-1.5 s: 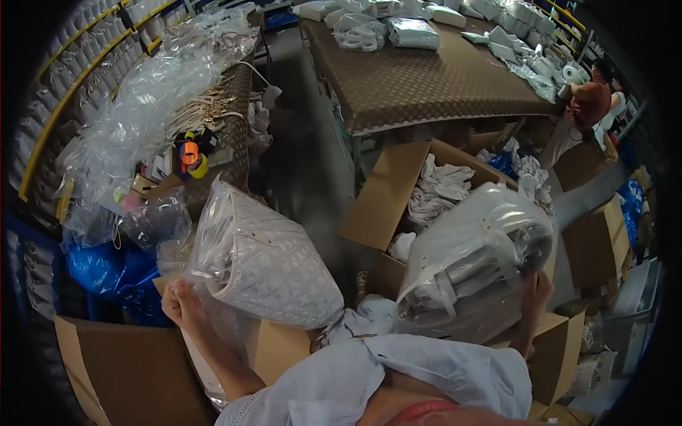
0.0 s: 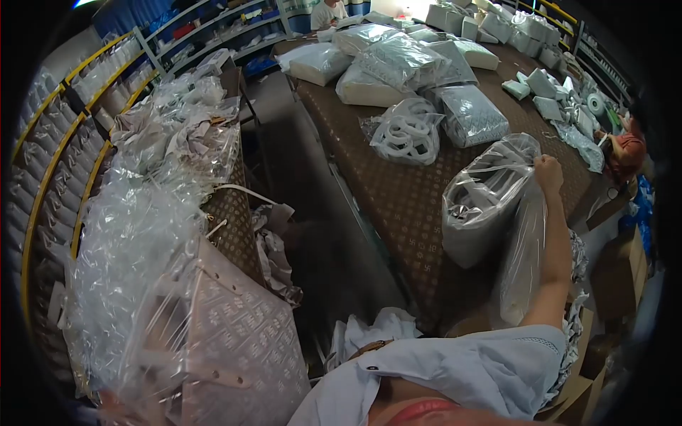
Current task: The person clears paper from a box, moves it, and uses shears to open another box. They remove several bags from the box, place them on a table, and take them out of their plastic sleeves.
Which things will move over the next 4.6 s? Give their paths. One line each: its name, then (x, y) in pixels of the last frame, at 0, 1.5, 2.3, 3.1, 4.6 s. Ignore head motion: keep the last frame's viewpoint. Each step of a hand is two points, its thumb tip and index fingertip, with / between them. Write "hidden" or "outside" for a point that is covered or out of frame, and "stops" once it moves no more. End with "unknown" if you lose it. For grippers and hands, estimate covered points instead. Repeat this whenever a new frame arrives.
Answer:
pale pink patterned tote bag in plastic: (229, 346) (314, 117) (317, 92) (287, 63) (326, 47)
grey patterned tote bag in plastic: (482, 204) (444, 171) stops
grey patterned tote bag in plastic: (522, 256) (526, 220) (467, 100) (479, 110) (479, 110)
diamond-patterned tote bag in plastic: (403, 61) (403, 61) (403, 61) (379, 49) (376, 55)
left hand: (124, 388)/(127, 376) (244, 55)/(243, 60) (254, 43)/(255, 55) (245, 38)/(245, 46) (298, 30)/(298, 35)
right hand: (538, 159)/(540, 164) (557, 151)/(558, 154) (445, 100)/(453, 81) (390, 36)/(396, 38) (336, 40)/(339, 45)

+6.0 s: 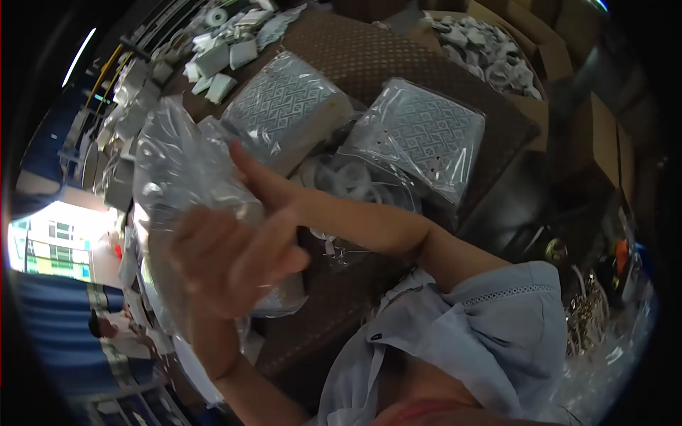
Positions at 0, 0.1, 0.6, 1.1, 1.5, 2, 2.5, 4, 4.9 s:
patterned tote bag with cream studded base: (197, 186) (237, 214) (330, 123) (309, 86) (304, 101) (303, 94) (299, 79) (368, 147) (295, 334)
clear plastic sleeve: (192, 176) (234, 208) (330, 123) (306, 89) (302, 105) (301, 97) (298, 82) (364, 143) (295, 334)
plastic bag of white handles: (350, 186) (350, 186) (350, 186) (350, 186) (350, 186) (350, 186) (350, 186) hidden (297, 167)
left hand: (294, 256)/(265, 224) (365, 265)/(353, 248) (474, 228)/(479, 216) (369, 160)/(361, 163) (377, 174)/(355, 149) (350, 129)/(304, 113) (294, 121)/(279, 102) (219, 191)/(209, 178) (281, 383)/(271, 380)
right hand: (239, 162)/(209, 186) (285, 136)/(239, 170) (365, 87)/(331, 102) (361, 85)/(354, 87) (371, 86)/(363, 92) (369, 91)/(360, 94) (367, 117)/(365, 110) (432, 170)/(428, 157) (315, 176)/(300, 147)

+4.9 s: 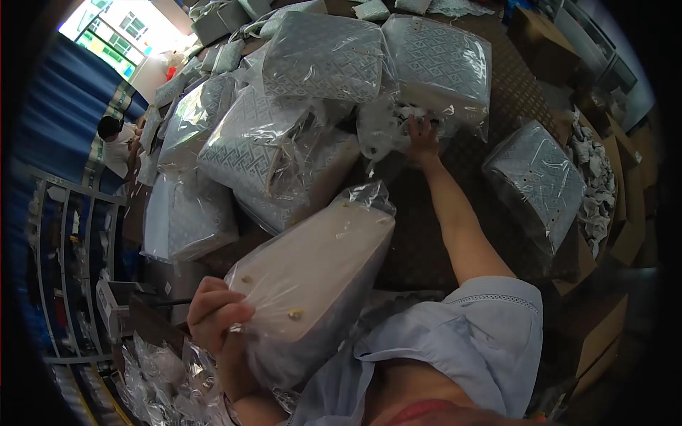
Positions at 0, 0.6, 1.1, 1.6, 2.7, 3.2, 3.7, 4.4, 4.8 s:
patterned tote bag with cream studded base: (309, 282) (427, 246) (419, 245) (426, 254) (380, 249) (421, 248) (421, 271) (410, 292) (401, 292)
clear plastic sleeve: (309, 282) (428, 242) (419, 245) (423, 252) (404, 238) (423, 243) (436, 263) (419, 291) (417, 291)
plastic bag of white handles: (396, 128) (407, 142) stops
left hand: (255, 320)/(247, 309) (306, 243)/(312, 235) (328, 227)/(326, 211) (327, 214)/(322, 196) (309, 232)/(306, 222) (401, 242)/(396, 238) (367, 244)/(341, 256) (417, 291)/(411, 310) (401, 284)/(408, 303)
right hand: (402, 147)/(411, 115) (563, 200)/(526, 176) (505, 236)/(508, 229) (516, 217)/(520, 202) (521, 208)/(510, 210) (497, 232)/(506, 217) (454, 256)/(459, 229) (426, 300)/(438, 280) (420, 300)/(432, 283)

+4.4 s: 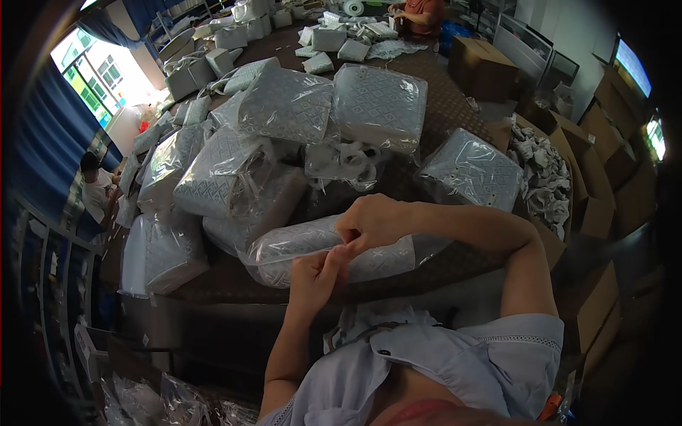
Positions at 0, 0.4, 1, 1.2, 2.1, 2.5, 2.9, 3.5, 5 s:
patterned tote bag with cream studded base: (336, 252) (328, 253) (330, 238) (331, 234) (350, 209) (346, 208) (350, 208) (366, 217) (353, 237)
clear plastic sleeve: (343, 250) (342, 250) (339, 236) (343, 233) (352, 194) (345, 199) (354, 203) (351, 211) (336, 246)
left hand: (339, 247)/(343, 273) (327, 245)/(339, 267) (331, 227)/(342, 242) (330, 225)/(343, 235) (340, 255)/(341, 273) (307, 251)/(309, 267) (288, 222)/(300, 238) (332, 225)/(334, 244) (256, 246)/(262, 237)
right hand: (351, 257)/(359, 241) (344, 254)/(354, 244) (343, 237)/(353, 231) (342, 227)/(352, 224) (373, 114)/(380, 112) (366, 162)/(373, 150) (419, 215)/(446, 206) (305, 191)/(306, 178) (427, 213)/(422, 207)

